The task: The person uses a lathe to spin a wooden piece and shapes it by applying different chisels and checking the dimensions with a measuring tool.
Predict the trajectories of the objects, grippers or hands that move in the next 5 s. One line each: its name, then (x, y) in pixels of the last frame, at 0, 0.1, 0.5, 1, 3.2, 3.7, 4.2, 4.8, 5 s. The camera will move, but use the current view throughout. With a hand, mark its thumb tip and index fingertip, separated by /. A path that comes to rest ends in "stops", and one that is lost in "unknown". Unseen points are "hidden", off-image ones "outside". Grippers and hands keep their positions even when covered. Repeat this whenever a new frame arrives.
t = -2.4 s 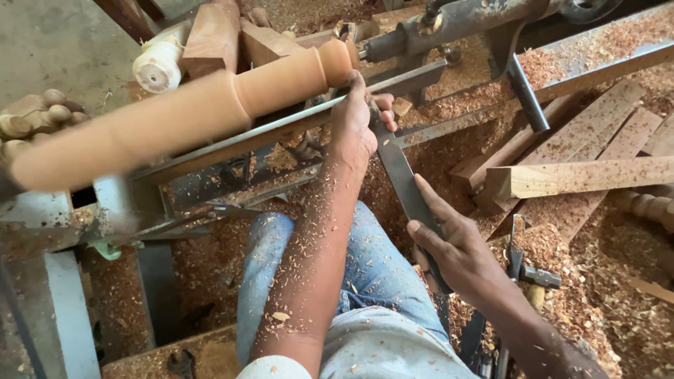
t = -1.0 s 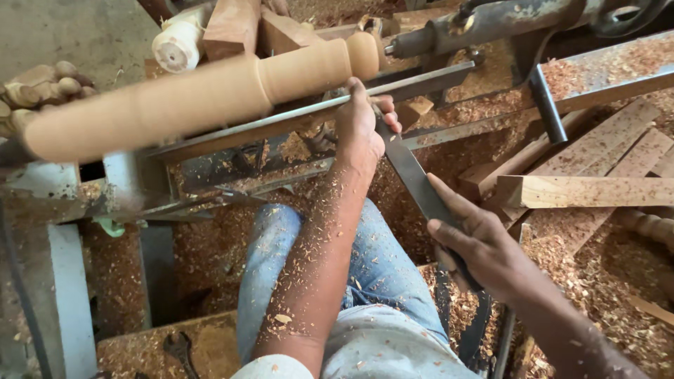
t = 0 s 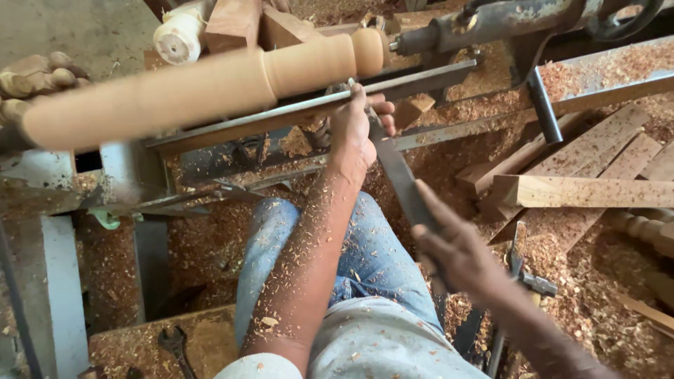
flat steel chisel: (401, 181) (388, 189) (385, 188) (395, 179) (362, 119) hidden hidden (365, 172) (399, 227)
left hand: (353, 83)/(383, 99) (353, 84)/(380, 102) (349, 79)/(379, 103) (335, 97)/(362, 109) unknown
right hand: (418, 230)/(423, 182) (394, 238)/(405, 190) (381, 238)/(396, 190) (409, 225)/(408, 184) (550, 27)/(554, 39) unknown

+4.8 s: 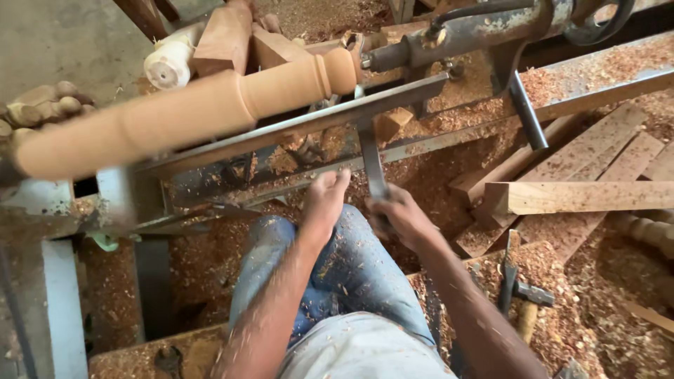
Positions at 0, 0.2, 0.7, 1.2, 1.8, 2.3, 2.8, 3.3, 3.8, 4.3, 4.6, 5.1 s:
flat steel chisel: (372, 160) (406, 218) (455, 152) (462, 148) (469, 115) (471, 98) stops
left hand: (348, 168)/(345, 172) (376, 147)/(392, 159) (388, 70)/(420, 77) (376, 64)/(407, 76) (387, 59)/(416, 71) (382, 55)/(434, 65) (382, 56)/(433, 65) (382, 55)/(432, 63) (382, 55)/(432, 65) (379, 54)/(427, 64) stops
right hand: (370, 202)/(375, 193) (421, 270)/(425, 267) (488, 195)/(484, 159) (494, 172)/(485, 138) (520, 159)/(508, 123) (533, 131)/(522, 106) (530, 129)/(523, 106) (528, 128)/(520, 103) (525, 124)/(514, 105) (527, 124)/(516, 104) (524, 127)/(512, 104) (523, 129)/(514, 106)

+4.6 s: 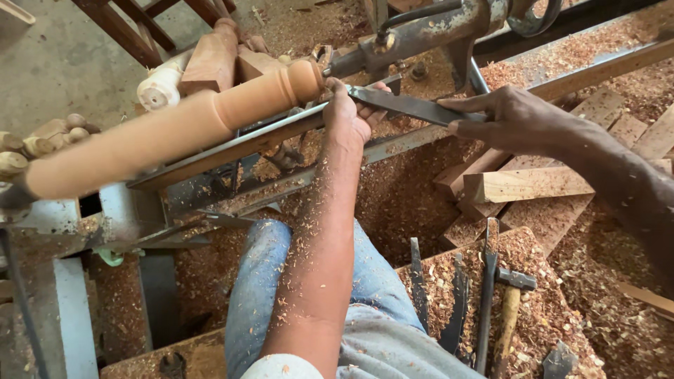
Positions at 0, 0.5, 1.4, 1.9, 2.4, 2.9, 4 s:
flat steel chisel: (413, 107) (415, 109) (414, 108) (413, 112) (389, 185) (384, 187) (303, 220)
left hand: (328, 79)/(372, 85) (330, 79)/(372, 85) (331, 75)/(369, 87) (332, 72)/(368, 87) (350, 92)/(372, 103) (340, 87)/(360, 101) (261, 115)/(289, 132)
right hand: (452, 135)/(445, 114) (450, 136)/(445, 116) (449, 138)/(445, 114) (447, 140)/(442, 115) (397, 227)/(403, 179) (376, 229)/(388, 178) (283, 272)/(299, 219)

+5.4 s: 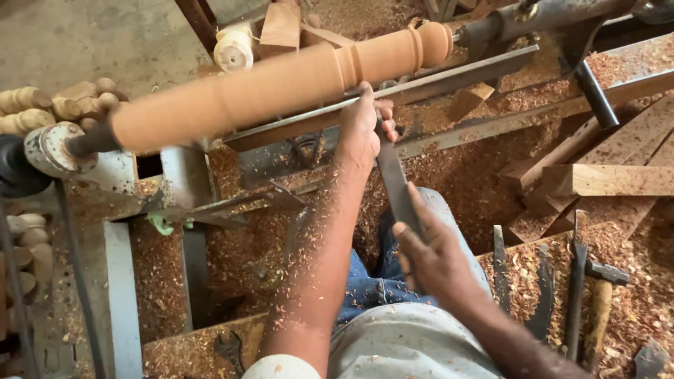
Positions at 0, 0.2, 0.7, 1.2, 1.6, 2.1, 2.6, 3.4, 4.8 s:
flat steel chisel: (395, 185) (395, 180) (410, 176) (434, 167) (412, 173) (446, 152) (422, 175) (392, 183) (382, 177)
left hand: (359, 78)/(385, 102) (362, 77)/(387, 101) (355, 79)/(373, 94) (350, 83)/(378, 96) (358, 79)/(389, 99) (351, 88)/(385, 97) (361, 81)/(395, 102) (382, 74)/(404, 100) (362, 76)/(386, 97)
right hand: (396, 229)/(409, 182) (396, 225)/(411, 178) (414, 210)/(424, 169) (448, 197)/(447, 158) (419, 208)/(425, 166) (471, 180)/(457, 147) (430, 212)/(435, 169) (388, 227)/(412, 180) (388, 217)/(402, 173)

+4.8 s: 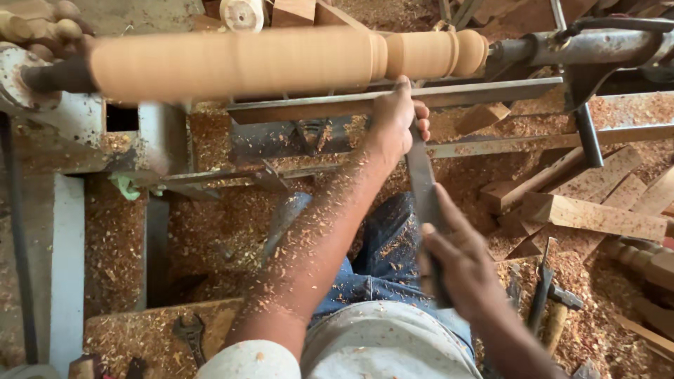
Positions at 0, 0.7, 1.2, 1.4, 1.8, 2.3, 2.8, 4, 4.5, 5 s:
flat steel chisel: (422, 187) (457, 179) (480, 207) (508, 187) (498, 150) (472, 145) (472, 145) hidden hidden hidden
long round steel gouge: (538, 303) (538, 303) (538, 303) (538, 303) (538, 303) (593, 327) (583, 327) (494, 215) (481, 216) (511, 214)
left hand: (401, 74)/(420, 102) (393, 72)/(414, 91) (405, 142)/(410, 154) (394, 224)/(394, 206) (389, 255)/(385, 247) (419, 249)/(416, 242) (389, 259)/(382, 250) (428, 81)/(439, 95) (446, 81)/(443, 100) (434, 82)/(442, 99)
right hand: (425, 231)/(439, 186) (470, 212)/(462, 169) (482, 251)/(487, 211) (482, 221)/(500, 188) (468, 175)/(470, 166) (549, 329)/(551, 328) (538, 288)/(547, 286) (493, 273)/(492, 237) (470, 278)/(473, 245) (514, 267)/(510, 233)

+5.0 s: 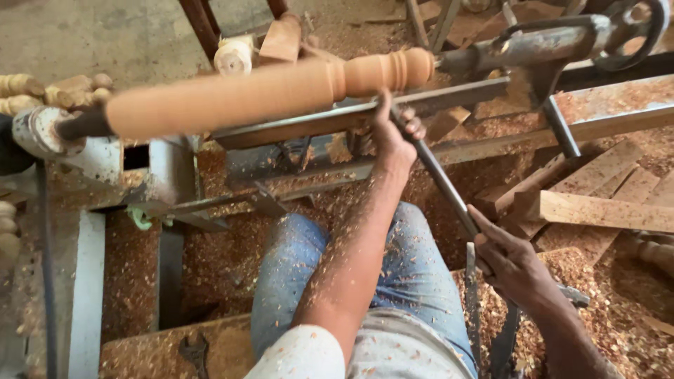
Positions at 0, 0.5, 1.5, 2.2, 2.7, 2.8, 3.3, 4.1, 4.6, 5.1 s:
long round steel gouge: (448, 189) (424, 192) (449, 180) (404, 185) (420, 186) (413, 186) (403, 186) (439, 186) (427, 198) (429, 201)
left hand: (382, 92)/(394, 105) (390, 84)/(396, 102) (397, 79)/(406, 104) (389, 80)/(394, 94) (388, 83)/(396, 99) (394, 81)/(400, 99) (397, 81)/(403, 103) (380, 88)/(395, 107) (380, 85)/(395, 113) (377, 92)/(393, 123)
right hand: (475, 246)/(472, 216) (439, 252)/(441, 223) (476, 242)/(473, 215) (411, 250)/(419, 221) (437, 254)/(441, 223) (424, 256)/(431, 225) (402, 253)/(415, 224) (470, 236)/(460, 210) (447, 252)/(444, 224) (448, 259)/(445, 228)

